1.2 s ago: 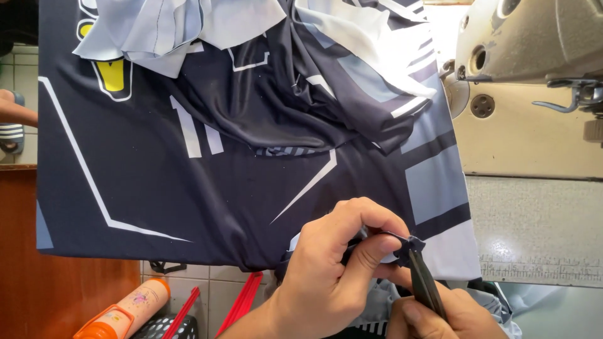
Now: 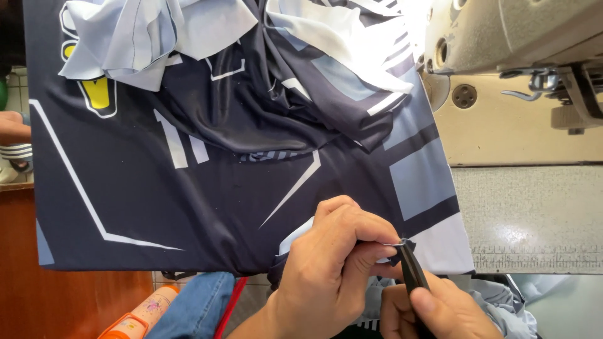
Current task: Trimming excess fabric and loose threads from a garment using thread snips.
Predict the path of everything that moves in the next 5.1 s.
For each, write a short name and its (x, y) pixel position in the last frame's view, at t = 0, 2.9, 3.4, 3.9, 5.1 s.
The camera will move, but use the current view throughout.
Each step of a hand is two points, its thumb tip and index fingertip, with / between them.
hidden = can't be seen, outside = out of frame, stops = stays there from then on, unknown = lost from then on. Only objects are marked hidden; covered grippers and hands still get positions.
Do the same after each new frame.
black scissors: (415, 280) hidden outside outside (429, 252)
navy garment with pale blue inside: (363, 264) (422, 314) (474, 281) (444, 305) (323, 289)
left hand: (379, 236)/(389, 247) outside/(411, 330) (406, 302)/(401, 271) outside (269, 263)/(274, 265)

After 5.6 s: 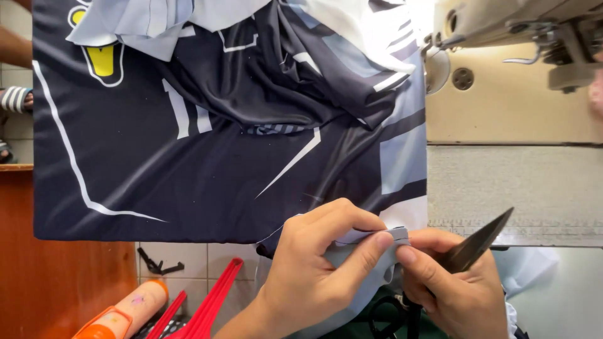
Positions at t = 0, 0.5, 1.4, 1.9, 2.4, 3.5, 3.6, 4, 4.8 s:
black scissors: (459, 259) (472, 263) (424, 283) (427, 281) (425, 278) (497, 289) (500, 301) (428, 301) (441, 303)
navy garment with pale blue inside: (363, 268) (375, 273) (364, 250) (366, 251) (367, 252) (368, 255) (377, 253) stops
left hand: (388, 236)/(382, 239) (381, 231)/(402, 233) (392, 241)/(410, 231) (394, 241)/(413, 233) (399, 242)/(415, 229) (394, 271)/(401, 272) (399, 274)/(405, 273) (413, 297)/(412, 275) (404, 278)/(410, 272)
right hand: (405, 253)/(395, 245) (418, 253)/(404, 244) (417, 302)/(385, 269) (418, 300)/(382, 275) (414, 291)/(383, 281) (440, 290)/(433, 276) (464, 301)/(437, 287) (416, 326)/(385, 319) (430, 325)/outside

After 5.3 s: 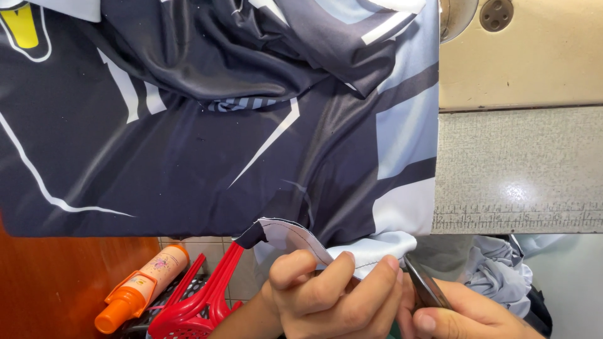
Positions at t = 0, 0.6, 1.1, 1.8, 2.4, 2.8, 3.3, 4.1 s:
black scissors: (427, 288) (429, 282) (486, 274) (490, 306) (499, 316) (512, 288) (500, 272) (489, 260)
navy garment with pale blue inside: (358, 251) (363, 252) (355, 251) (371, 262) (399, 290) (335, 277) (340, 278) (397, 249)
left hand: (397, 285)/(396, 276) (391, 290)/(398, 274) (371, 288)/(391, 278) (397, 288)/(410, 280) (375, 282)/(383, 297) (274, 225)/(289, 221) (321, 246)/(310, 248) (360, 257)/(388, 274)
right hand: (415, 316)/(416, 334) (423, 307)/(421, 327) (492, 267)/(469, 291) (413, 277)/(423, 269) (417, 289)/(429, 288) (449, 288)/(472, 283) (441, 255)/(414, 245) (444, 251)/(420, 247)

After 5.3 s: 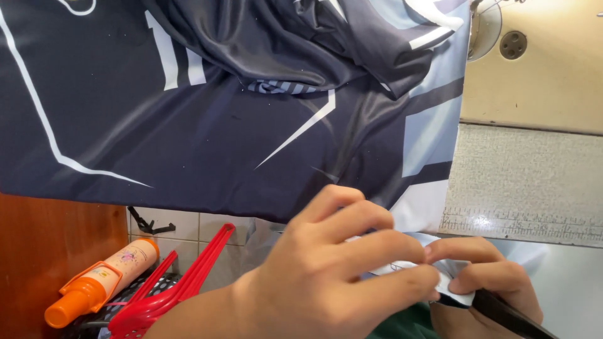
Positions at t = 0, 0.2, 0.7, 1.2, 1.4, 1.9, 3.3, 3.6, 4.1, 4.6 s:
black scissors: (499, 312) (504, 305) (500, 312) (522, 302) (508, 288) (495, 264) (479, 274) (502, 271) (496, 288) (485, 303)
navy garment with pale blue inside: (405, 267) (415, 269) (427, 273) (419, 269) (403, 265) (369, 267) (436, 267) (358, 271) (421, 274) (383, 258)
left hand: (424, 266)/(422, 272) (426, 252)/(424, 273) (417, 256)/(407, 278) (397, 277)/(392, 254) (386, 250)/(387, 250) (359, 220)/(359, 229) (388, 248)/(424, 273) (289, 165)/(308, 164) (412, 281)/(399, 264) (356, 248)/(360, 265)
right hand: (438, 294)/(455, 293) (409, 281)/(455, 286) (427, 284)/(447, 294) (439, 270)/(467, 249) (443, 267)/(420, 250) (448, 251)/(410, 262) (417, 264)/(408, 260) (439, 278)/(430, 276) (418, 287)/(432, 274) (415, 272)/(436, 275)

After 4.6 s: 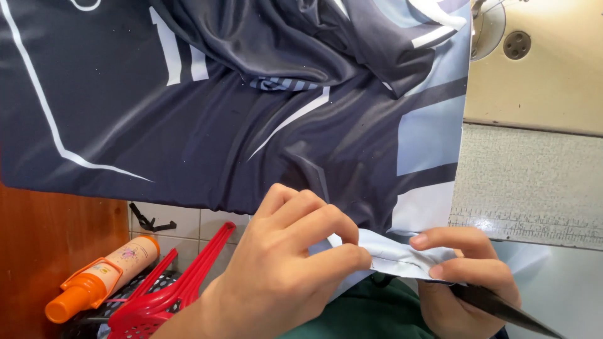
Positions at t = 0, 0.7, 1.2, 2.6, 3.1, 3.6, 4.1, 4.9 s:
black scissors: (488, 302) (490, 320) (480, 316) (509, 308) (476, 283) (485, 275) (486, 269) (487, 270)
navy garment with pale blue inside: (386, 256) (393, 258) (405, 261) (344, 266) (395, 261) (400, 259) (390, 264) (389, 262)
left hand: (359, 245)/(363, 262) (370, 231)/(368, 251) (409, 254)/(402, 267) (241, 172)/(284, 188) (391, 244)/(380, 249) (398, 249)/(379, 248) (383, 230)/(388, 241) (402, 257)/(406, 225)
right hand: (418, 270)/(439, 274) (415, 271)/(428, 283) (415, 281)/(439, 289) (441, 274)/(459, 274) (430, 266)/(411, 254) (436, 254)/(410, 267) (436, 257)/(413, 266) (423, 267)/(420, 265)

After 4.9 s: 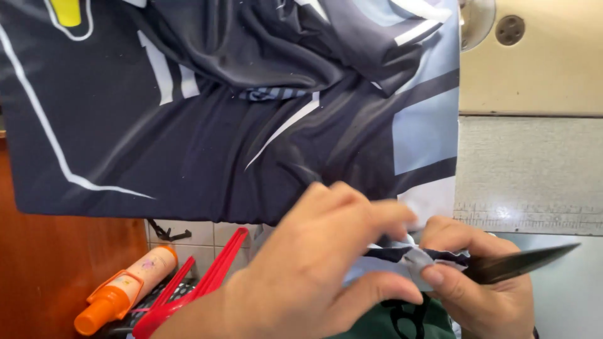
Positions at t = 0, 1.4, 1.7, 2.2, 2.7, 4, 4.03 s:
black scissors: (495, 268) (503, 288) (502, 283) (484, 287) (456, 258) (425, 316) (425, 317)
navy garment with pale blue inside: (391, 264) (389, 255) (395, 265) (398, 270) (404, 294) (419, 255) (419, 256)
left hand: (401, 260)/(403, 228) (398, 259)/(392, 249) (395, 273)/(394, 270) (424, 288)/(398, 267) (416, 298)/(401, 298) (417, 257)/(414, 262) (417, 257)/(414, 261)
right hand: (428, 268)/(425, 264) (430, 268)/(424, 255) (428, 262)/(422, 255) (412, 276)/(406, 271) (421, 267)/(402, 266) outside/(393, 329) outside/(394, 326)

